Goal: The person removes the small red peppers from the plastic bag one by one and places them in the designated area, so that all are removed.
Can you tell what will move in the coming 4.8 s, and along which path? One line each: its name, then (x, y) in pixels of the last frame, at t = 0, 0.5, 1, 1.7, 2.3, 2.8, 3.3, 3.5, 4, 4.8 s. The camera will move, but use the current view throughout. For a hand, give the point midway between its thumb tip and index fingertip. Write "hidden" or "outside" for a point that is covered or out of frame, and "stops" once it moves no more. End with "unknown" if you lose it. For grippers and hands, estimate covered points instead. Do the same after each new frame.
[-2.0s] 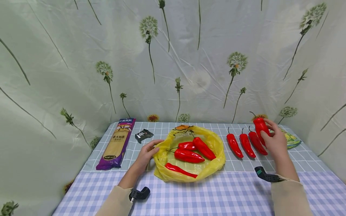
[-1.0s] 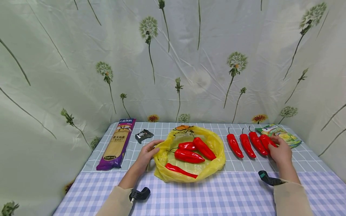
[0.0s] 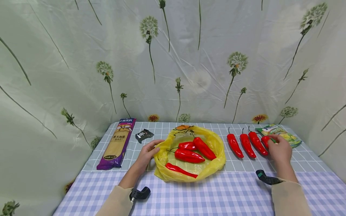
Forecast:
right hand: (272, 138) (258, 131) (240, 127) (215, 133) (191, 148) (180, 162) (175, 168) (173, 171) (173, 170) (177, 165)

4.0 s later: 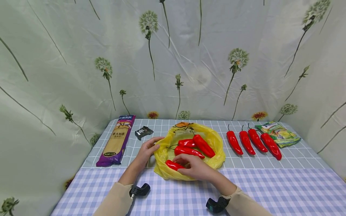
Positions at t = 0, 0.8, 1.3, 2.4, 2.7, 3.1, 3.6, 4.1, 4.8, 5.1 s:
red pepper: (176, 166) (180, 163) (187, 155) (215, 154) (229, 156) (236, 161) (243, 169) (242, 172) stops
right hand: (172, 168) (177, 162) (181, 150) (210, 143) (223, 144) (228, 149) (233, 157) (232, 160) stops

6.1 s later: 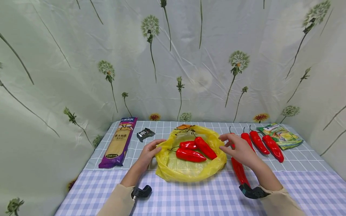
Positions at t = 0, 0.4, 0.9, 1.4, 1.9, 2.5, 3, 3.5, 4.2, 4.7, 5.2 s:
red pepper: (205, 148) (205, 148) (205, 148) (200, 146) (197, 152) (197, 153) (196, 149) (199, 145) (204, 145) (214, 148) (230, 151)
right hand: (219, 145) (209, 142) (199, 142) (196, 145) (193, 152) (192, 153) (192, 149) (194, 143) (199, 139) (210, 138) (226, 141)

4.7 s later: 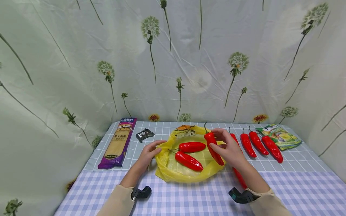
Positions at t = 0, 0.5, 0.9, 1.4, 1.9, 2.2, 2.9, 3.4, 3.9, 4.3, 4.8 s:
red pepper: (214, 148) (229, 152) (237, 154) (243, 158) (252, 165) (255, 171) (255, 173) stops
right hand: (210, 139) (226, 142) (233, 142) (237, 146) (243, 154) (246, 159) (246, 161) (247, 160) (243, 154) (230, 150) (216, 145)

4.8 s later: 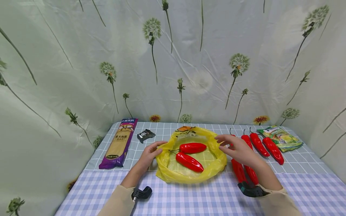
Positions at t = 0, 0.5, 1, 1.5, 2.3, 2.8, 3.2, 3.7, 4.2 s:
red pepper: (189, 162) (189, 162) (189, 162) (188, 162) (188, 164) (188, 161) (190, 157) (194, 153) (197, 150)
right hand: (216, 145) (200, 149) (187, 155) (183, 160) (182, 162) (183, 158) (184, 153) (187, 147) (192, 143)

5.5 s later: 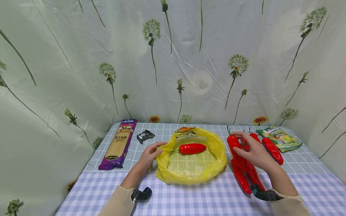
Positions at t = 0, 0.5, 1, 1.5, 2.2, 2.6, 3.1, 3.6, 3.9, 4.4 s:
red pepper: (238, 152) (247, 154) (255, 157) (266, 162) (267, 171) stops
right hand: (231, 142) (241, 142) (249, 147) (259, 152) (260, 161) (259, 162) (260, 161) (263, 156) (257, 152) (241, 146)

